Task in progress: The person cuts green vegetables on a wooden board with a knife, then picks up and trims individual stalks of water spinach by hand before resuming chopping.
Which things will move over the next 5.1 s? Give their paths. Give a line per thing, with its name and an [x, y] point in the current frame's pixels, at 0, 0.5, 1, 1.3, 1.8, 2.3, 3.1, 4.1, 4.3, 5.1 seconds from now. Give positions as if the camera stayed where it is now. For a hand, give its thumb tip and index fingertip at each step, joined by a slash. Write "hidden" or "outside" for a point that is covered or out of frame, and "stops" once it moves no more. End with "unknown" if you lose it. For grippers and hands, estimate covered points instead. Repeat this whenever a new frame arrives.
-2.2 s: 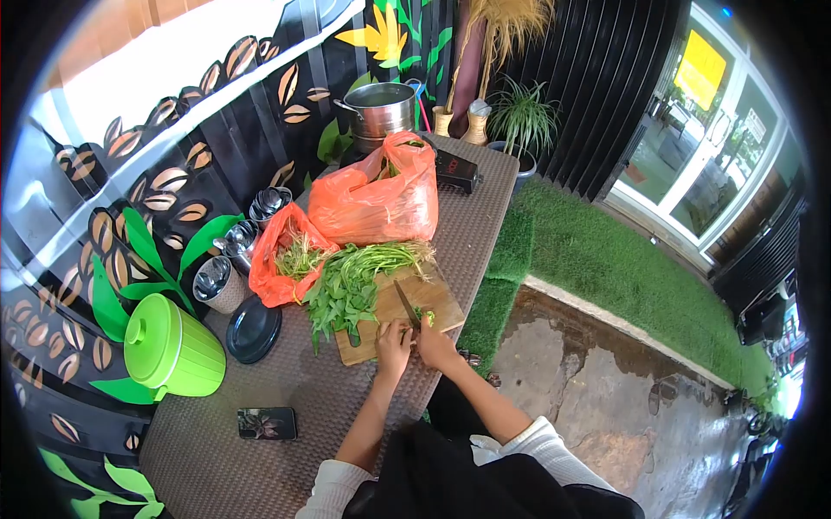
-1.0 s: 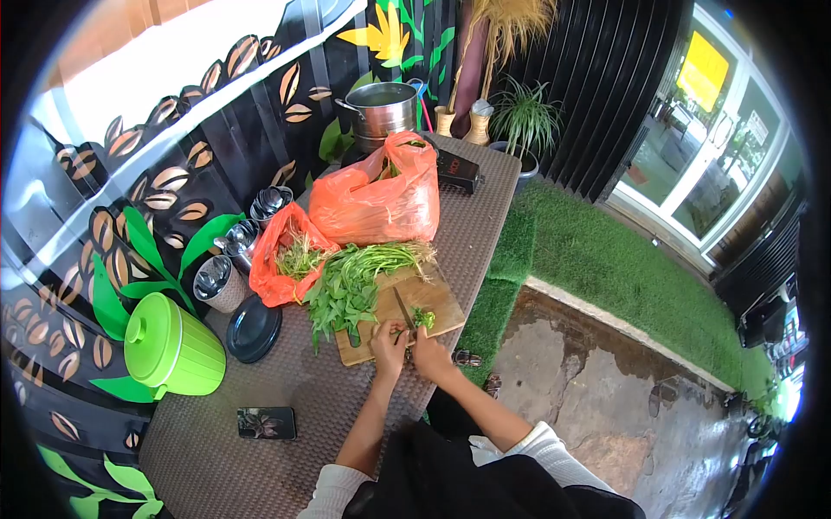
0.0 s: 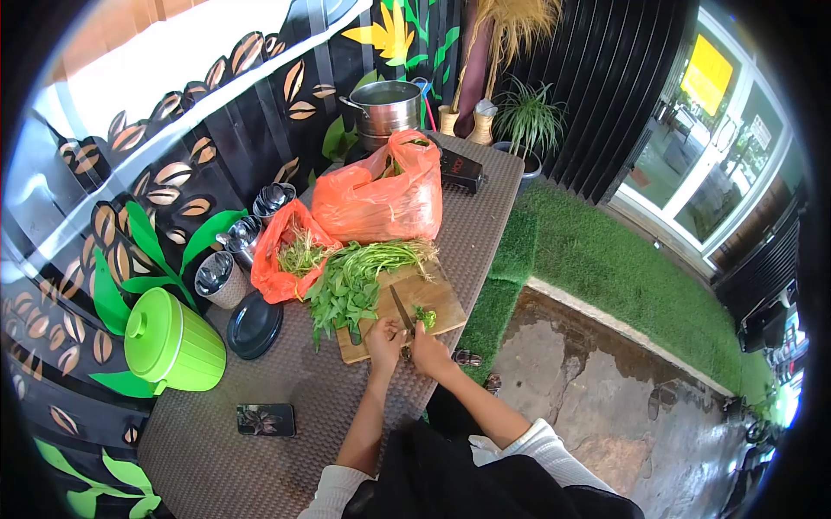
kitchen knife with black handle: [406, 319] [415, 312] [410, 312] [408, 315] [408, 314] [404, 319] [420, 312] [443, 304] [432, 309] [417, 317]
left hand: [402, 327]/[396, 319] [407, 327]/[402, 316] [406, 324]/[403, 318] [406, 324]/[402, 316] [404, 326]/[400, 317] [402, 326]/[399, 318] [409, 321]/[408, 316] [407, 256]/[414, 247] [406, 259]/[415, 250] [370, 229]/[371, 218]
right hand: [413, 339]/[419, 327] [422, 332]/[431, 319] [416, 333]/[426, 319] [414, 340]/[422, 329] [416, 337]/[422, 325] [412, 346]/[420, 331] [430, 334]/[439, 319] [445, 332]/[455, 320] [436, 335]/[445, 330] [433, 339]/[439, 325]

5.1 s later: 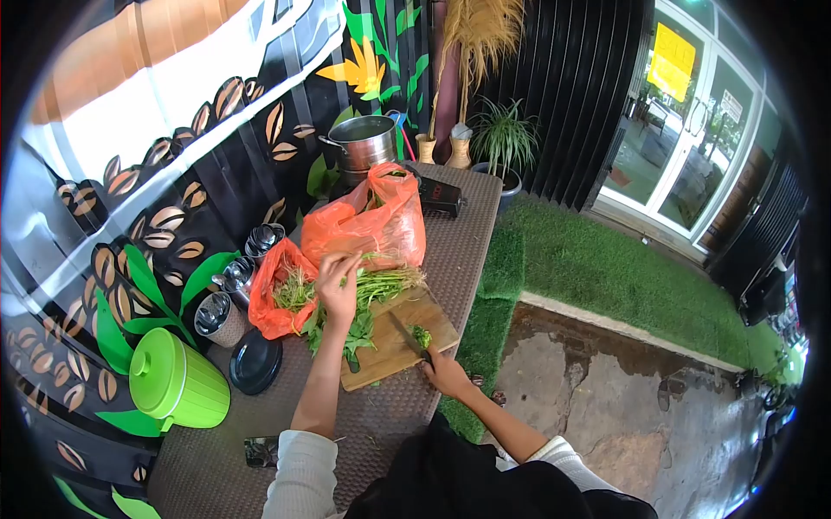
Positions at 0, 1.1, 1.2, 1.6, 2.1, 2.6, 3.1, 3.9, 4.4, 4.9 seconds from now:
kitchen knife with black handle: [410, 340] [422, 325] [425, 320] [409, 336] [405, 340] [426, 324] [415, 330] stops
leafy water spinach stalk: [348, 279] [390, 365] [392, 365] [394, 373] [390, 377] [384, 377] [384, 377] [384, 374] [366, 369] [364, 371]
pale root end of a stalk: hidden hidden hidden [416, 321] [403, 319] [399, 319] [318, 285] hidden hidden hidden
left hand: [356, 259]/[356, 248] [396, 342]/[391, 337] [397, 342]/[392, 337] [396, 338]/[390, 335] [394, 341]/[391, 337] [401, 325]/[395, 319] [331, 289]/[324, 285] [388, 344]/[385, 339] [393, 339]/[388, 334] [402, 341]/[396, 334]
right hand: [428, 359]/[433, 345] [437, 343]/[442, 333] [437, 341]/[442, 331] [426, 358]/[432, 348] [421, 361]/[425, 352] [440, 346]/[446, 339] [429, 352]/[435, 344] stops

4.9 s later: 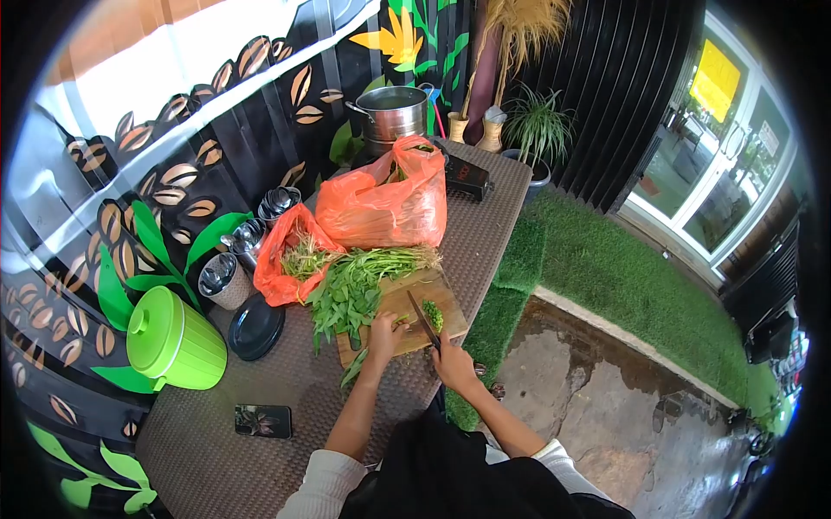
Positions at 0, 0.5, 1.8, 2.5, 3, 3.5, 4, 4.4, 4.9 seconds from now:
leafy water spinach stalk: [364, 353] [363, 353] [363, 355] [363, 355] [363, 356] [369, 354] [370, 357] [375, 358] [396, 358]
left hand: [408, 324]/[403, 317] [408, 321]/[404, 315] [406, 326]/[404, 319] [404, 322]/[400, 314] [404, 326]/[401, 316] [413, 322]/[409, 312] [409, 324]/[401, 317] [415, 319]/[410, 313] [399, 306]/[396, 303]
right hand: [433, 346]/[444, 338] [432, 348]/[439, 338] [419, 345]/[426, 337] [418, 351]/[424, 341] [425, 338]/[435, 330] [426, 335]/[435, 326] [423, 343]/[430, 334] [435, 335]/[446, 327] [428, 342]/[437, 333]

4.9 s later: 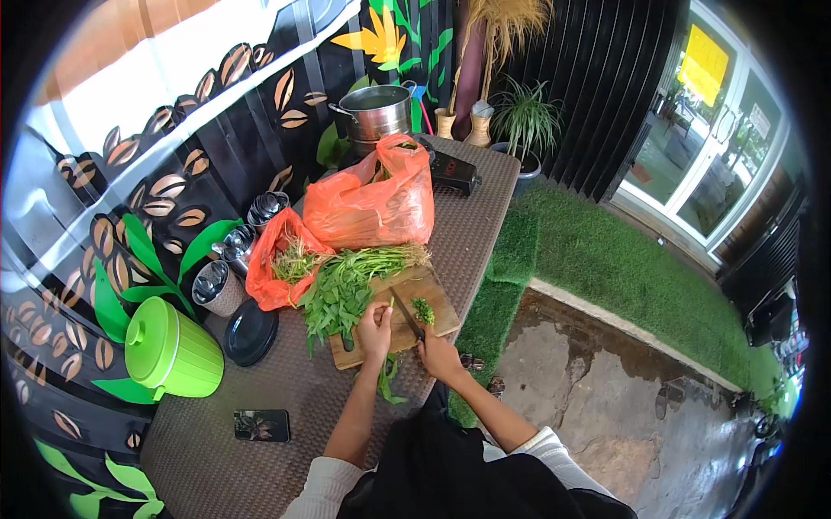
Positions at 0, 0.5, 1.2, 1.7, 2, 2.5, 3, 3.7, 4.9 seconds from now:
kitchen knife with black handle: [409, 318] [416, 295] [435, 280] [401, 297] [401, 309] [417, 299] [403, 304] [385, 290] [400, 284]
leafy water spinach stalk: [386, 357] [408, 337] [408, 319] [401, 327] [399, 328] [401, 323] [403, 321] [400, 329] [391, 314]
left hand: [389, 305]/[386, 302] [393, 289]/[392, 285] [404, 300]/[405, 299] [395, 295]/[396, 290] [395, 294]/[395, 289] [387, 289]/[388, 286] [390, 290]/[395, 283] [385, 295]/[389, 288] [386, 294]/[384, 291]
right hand: [420, 340]/[429, 330] [410, 326]/[420, 320] [426, 303]/[433, 307] [418, 323]/[413, 315] [418, 328]/[411, 317] [433, 324]/[417, 313] [413, 321]/[411, 301] [397, 313]/[399, 288] [397, 312]/[399, 309]

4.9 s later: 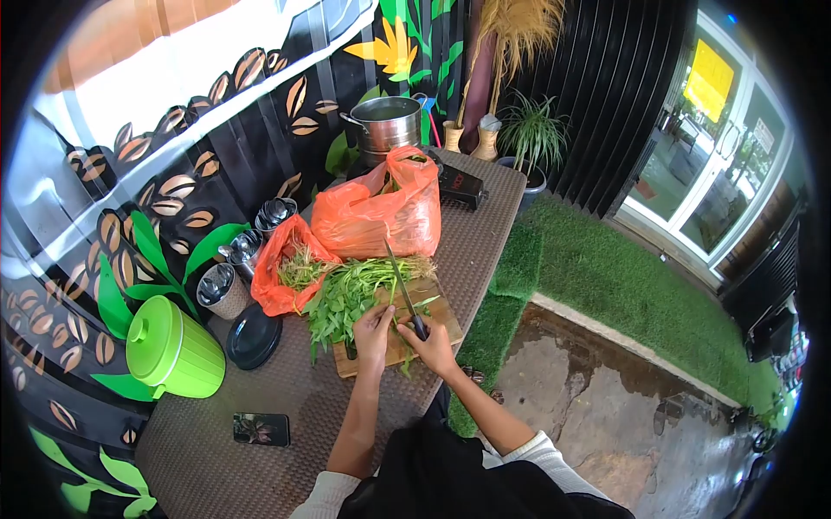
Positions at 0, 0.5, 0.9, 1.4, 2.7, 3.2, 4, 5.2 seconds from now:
kitchen knife with black handle: [406, 296] [400, 301] [391, 306] [393, 307] [393, 312] [420, 301] [422, 334] [406, 313]
leafy water spinach stalk: [396, 324] [405, 332] [400, 345] [410, 343] [391, 338] [409, 332] [423, 335] [398, 310]
left hand: [392, 305]/[390, 302] [393, 306]/[394, 300] [400, 312]/[406, 306] [390, 308]/[399, 299] [361, 310]/[365, 307] [385, 303]/[386, 298] [411, 308]/[409, 304] [390, 307]/[388, 305]
right hand: [402, 322]/[404, 320] [416, 327]/[413, 310] [413, 332]/[415, 301] [416, 333]/[414, 306] [397, 304]/[399, 321] [413, 330]/[424, 335] [445, 343]/[435, 334] [415, 318]/[408, 312]

